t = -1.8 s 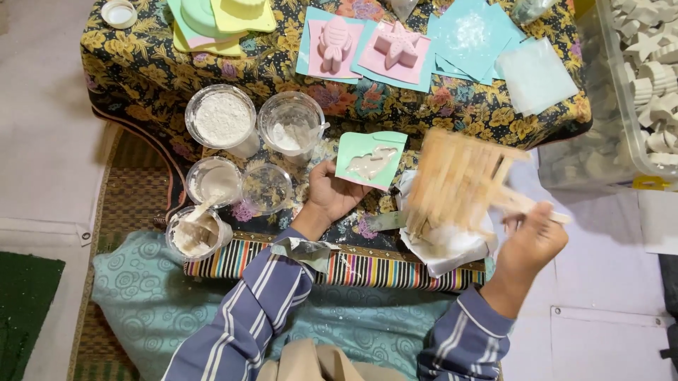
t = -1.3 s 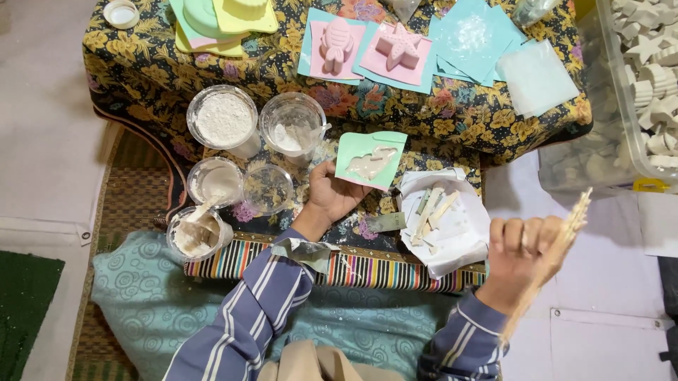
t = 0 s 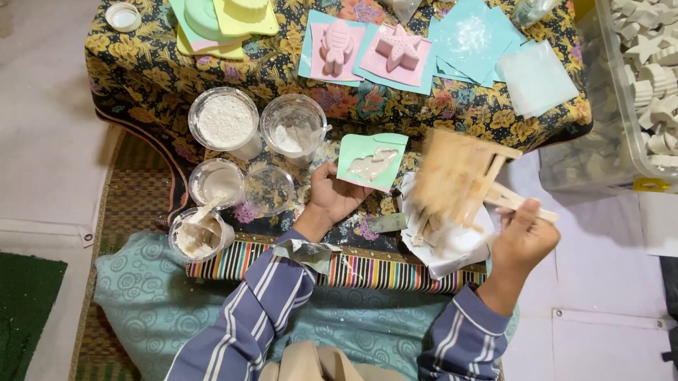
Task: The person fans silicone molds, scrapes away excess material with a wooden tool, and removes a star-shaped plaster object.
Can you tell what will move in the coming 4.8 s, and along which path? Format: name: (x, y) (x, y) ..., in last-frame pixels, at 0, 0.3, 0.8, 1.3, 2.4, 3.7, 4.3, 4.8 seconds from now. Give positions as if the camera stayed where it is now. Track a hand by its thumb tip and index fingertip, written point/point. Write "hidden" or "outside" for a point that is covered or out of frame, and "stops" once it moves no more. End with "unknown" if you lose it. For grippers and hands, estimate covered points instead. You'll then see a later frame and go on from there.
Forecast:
woven popsicle-stick fan: (464, 182) (472, 183) (526, 250) (543, 249) (463, 189) (538, 239) (525, 240) (478, 189)
right hand: (532, 199)/(500, 215) (547, 203)/(509, 220) (579, 220)/(540, 251) (583, 230)/(543, 255) (549, 214)/(519, 224) (581, 224)/(556, 240) (573, 219)/(565, 188) (563, 210)/(535, 219)

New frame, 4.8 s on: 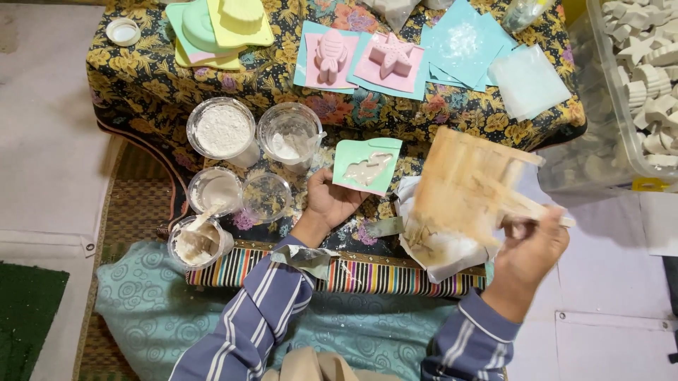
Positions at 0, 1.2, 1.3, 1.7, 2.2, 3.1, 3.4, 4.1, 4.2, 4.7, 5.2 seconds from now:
woven popsicle-stick fan: (475, 189) (460, 188) (532, 247) (547, 247) (480, 195) (473, 188) (464, 187) (452, 211) (542, 262) (485, 228) (456, 197)
right hand: (559, 209)/(531, 219) (531, 201)/(501, 212) (579, 222)/(544, 257) (586, 223)/(547, 251) (572, 214)/(543, 223) (546, 204)/(511, 216) (535, 200)/(501, 213) (535, 220)/(524, 223) (572, 237)/(553, 255) (558, 224)/(538, 219) (534, 205)/(512, 219)

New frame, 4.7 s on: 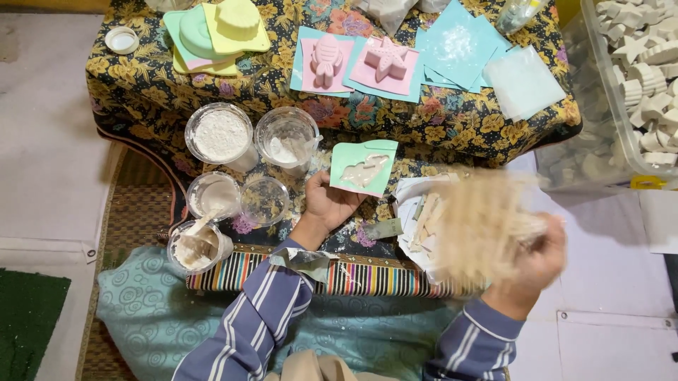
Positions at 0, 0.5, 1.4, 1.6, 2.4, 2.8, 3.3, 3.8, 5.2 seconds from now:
woven popsicle-stick fan: (482, 228) (453, 197) (458, 190) (537, 250) (468, 211) (535, 259) (457, 185) (447, 202) (507, 259)
right hand: (553, 223)/(534, 218) (530, 204)/(508, 219) (540, 202)/(512, 219) (574, 219)/(544, 246) (552, 215)/(525, 237) (555, 224)/(527, 252) (540, 209)/(494, 227) (530, 209)/(498, 239) (556, 217)/(524, 253)

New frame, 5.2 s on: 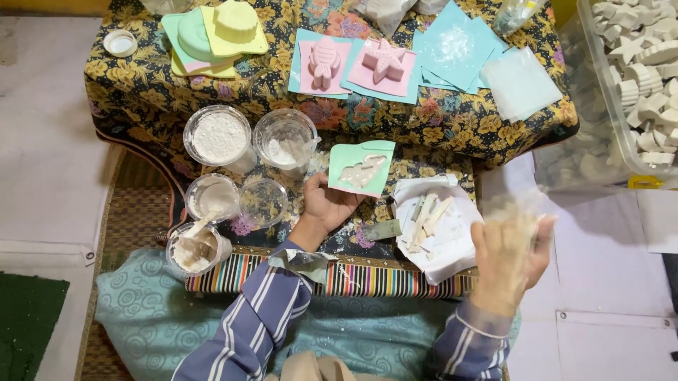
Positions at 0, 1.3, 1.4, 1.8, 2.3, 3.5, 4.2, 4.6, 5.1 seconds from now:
woven popsicle-stick fan: (506, 259) (549, 264) (445, 191) (458, 205) (454, 195) (457, 182) (459, 197) (555, 253) (465, 196)
right hand: (555, 217)/(523, 253) (553, 225)/(531, 253) (527, 207)/(485, 227) (547, 216)/(519, 239) (534, 209)/(500, 222) (522, 199)/(485, 218) (545, 210)/(522, 210) (556, 218)/(532, 248) (553, 209)/(523, 226)

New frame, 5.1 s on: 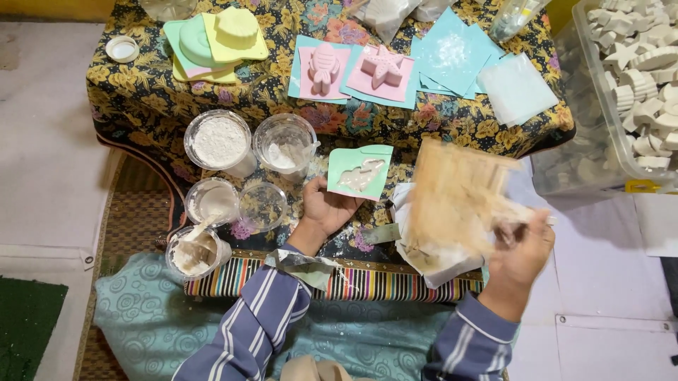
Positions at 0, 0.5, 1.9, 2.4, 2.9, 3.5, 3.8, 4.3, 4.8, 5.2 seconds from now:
woven popsicle-stick fan: (462, 199) (451, 195) (493, 254) (444, 195) (450, 209) (447, 201) (443, 199) (471, 144) (442, 149) (432, 152)
left hand: (324, 185)/(349, 164) (323, 184)/(350, 161) (324, 184)/(350, 162) (324, 186)/(348, 165) (329, 181)/(352, 165) (325, 184)/(350, 163) (325, 182)/(350, 162) (335, 175)/(359, 168) stops
right hand: (549, 211)/(520, 228) (537, 205)/(496, 225) (547, 217)/(512, 190) (529, 209)/(487, 230) (527, 213)/(500, 229) (531, 208)/(488, 228) (528, 210)/(487, 234) (520, 177)/(523, 186) (470, 128)/(478, 129) (344, 247)/(352, 222)

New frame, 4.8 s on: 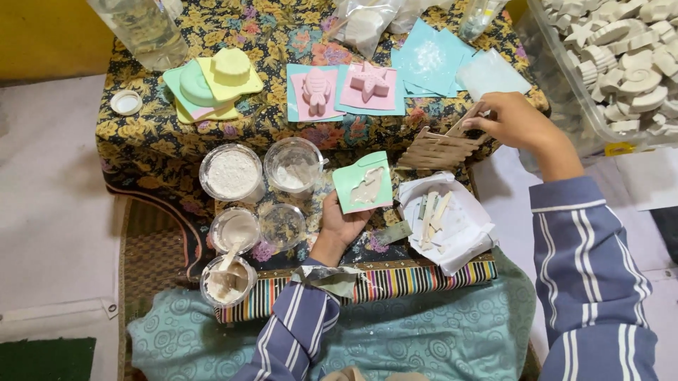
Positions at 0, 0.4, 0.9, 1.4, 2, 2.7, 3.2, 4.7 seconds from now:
green silicone mold filled with plaster: (363, 183) (366, 183) (364, 181) (365, 180) (361, 181) (361, 182) (366, 184) (402, 163)
large crumpled gray sandpaper piece: (328, 278) (328, 278) (328, 274) (328, 272) (449, 214) (450, 225) stops
small gray sandpaper strip: (393, 233) (393, 233) (393, 233) (393, 233) (393, 233) (398, 231) (440, 215) (436, 223)
left hand: (344, 188)/(364, 177) (348, 189)/(363, 179) (345, 187)/(359, 177) (348, 185)/(361, 178) (346, 185)/(357, 176) (346, 186)/(356, 178) (349, 189)/(363, 177) (387, 177)/(401, 165)
right hand: (467, 124)/(474, 124) (375, 249)/(378, 226) (340, 282)/(338, 257) (346, 268)/(341, 263) (458, 218)/(461, 222) (407, 230)/(416, 229) (458, 219)/(465, 221) (442, 64)/(459, 50)

